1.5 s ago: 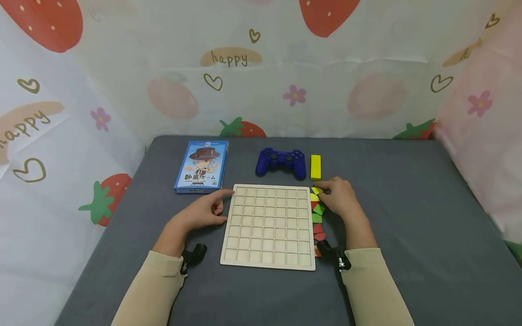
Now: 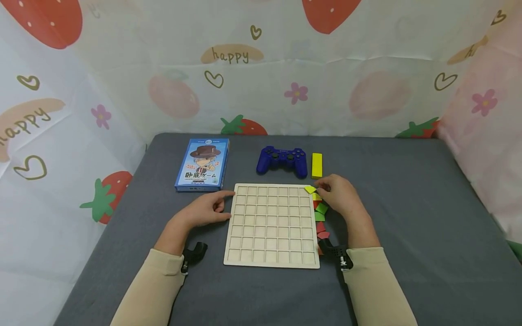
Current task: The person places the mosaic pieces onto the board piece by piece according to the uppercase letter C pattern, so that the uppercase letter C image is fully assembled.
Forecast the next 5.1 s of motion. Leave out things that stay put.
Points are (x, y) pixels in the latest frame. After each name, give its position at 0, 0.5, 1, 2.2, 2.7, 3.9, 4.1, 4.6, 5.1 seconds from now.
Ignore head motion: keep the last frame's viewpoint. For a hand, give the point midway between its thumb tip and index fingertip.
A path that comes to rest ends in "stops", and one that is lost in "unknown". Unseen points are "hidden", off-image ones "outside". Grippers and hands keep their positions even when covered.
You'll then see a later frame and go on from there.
yellow quarter-circle mosaic piece: (311, 189) (310, 189) (313, 188) (295, 181) (285, 193) (283, 200) stops
right hand: (309, 187) (303, 188) (304, 187) (288, 182) (279, 192) (278, 199) (277, 199) (284, 186) (301, 183)

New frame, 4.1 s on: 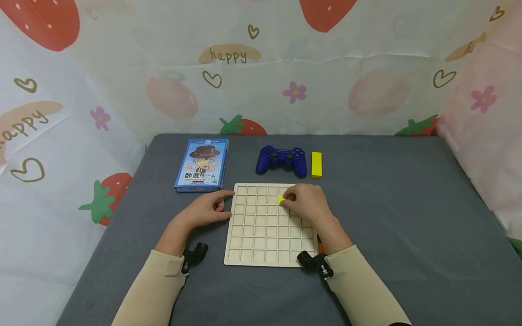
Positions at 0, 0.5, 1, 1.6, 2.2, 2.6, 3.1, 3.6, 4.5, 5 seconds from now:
red square mosaic piece: (316, 204) (316, 204) (316, 204) (316, 204) (317, 203) (318, 204) (319, 203) (321, 193) (311, 176) (290, 177)
right hand: (277, 198) (283, 186) (300, 182) (315, 189) (312, 199) (314, 201) (314, 201) (316, 192) (308, 177) (287, 179)

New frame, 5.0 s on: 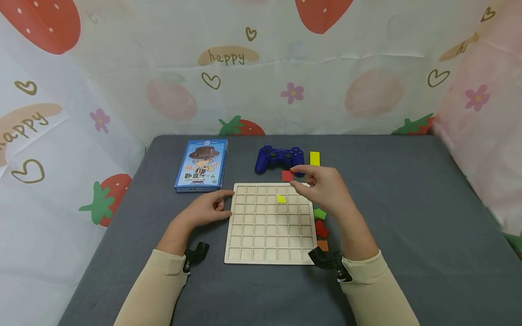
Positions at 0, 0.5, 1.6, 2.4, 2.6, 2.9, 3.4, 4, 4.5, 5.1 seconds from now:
red square mosaic piece: (288, 176) (271, 185) (271, 199) stops
right hand: (285, 178) (270, 184) (270, 196) (270, 191) (271, 187) (277, 181) (300, 169) (313, 179) (312, 195) (312, 189)

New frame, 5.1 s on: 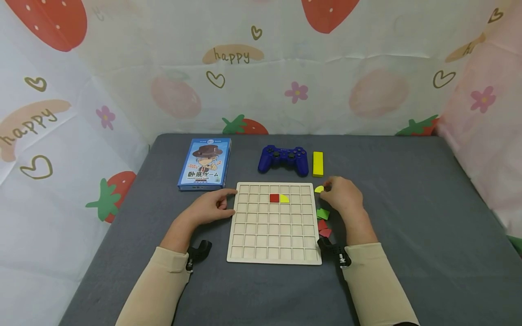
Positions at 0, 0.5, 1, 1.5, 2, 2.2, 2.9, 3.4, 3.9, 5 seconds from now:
yellow quarter-circle mosaic piece: (319, 189) (318, 188) (318, 188) (319, 181) (321, 173) (321, 170) (309, 168) (291, 173) (276, 180) (265, 194)
right hand: (315, 189) (313, 186) (313, 187) (315, 181) (316, 173) (316, 170) (305, 167) (289, 172) (274, 179) (263, 192)

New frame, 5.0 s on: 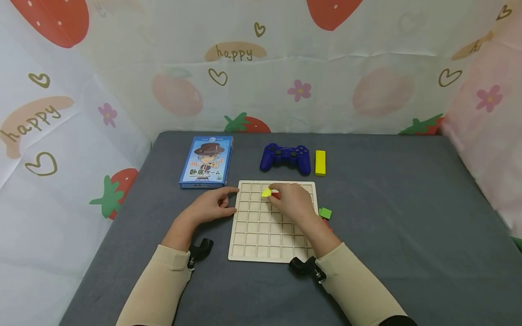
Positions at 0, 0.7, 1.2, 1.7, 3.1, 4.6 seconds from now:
right hand: (265, 190) (264, 194) (263, 194) (267, 189) (316, 168) (322, 210)

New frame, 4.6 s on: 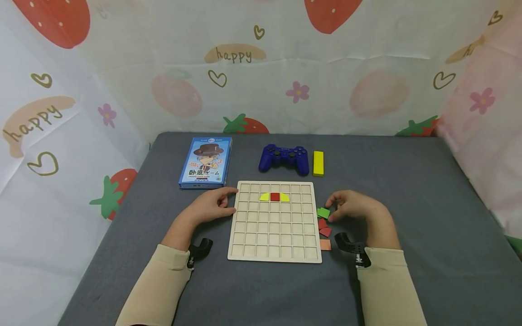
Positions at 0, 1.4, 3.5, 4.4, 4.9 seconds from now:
green square mosaic piece: (324, 213) (326, 196) (285, 180) (260, 197) (262, 203)
right hand: (320, 210) (323, 197) (284, 180) (261, 196) (264, 200)

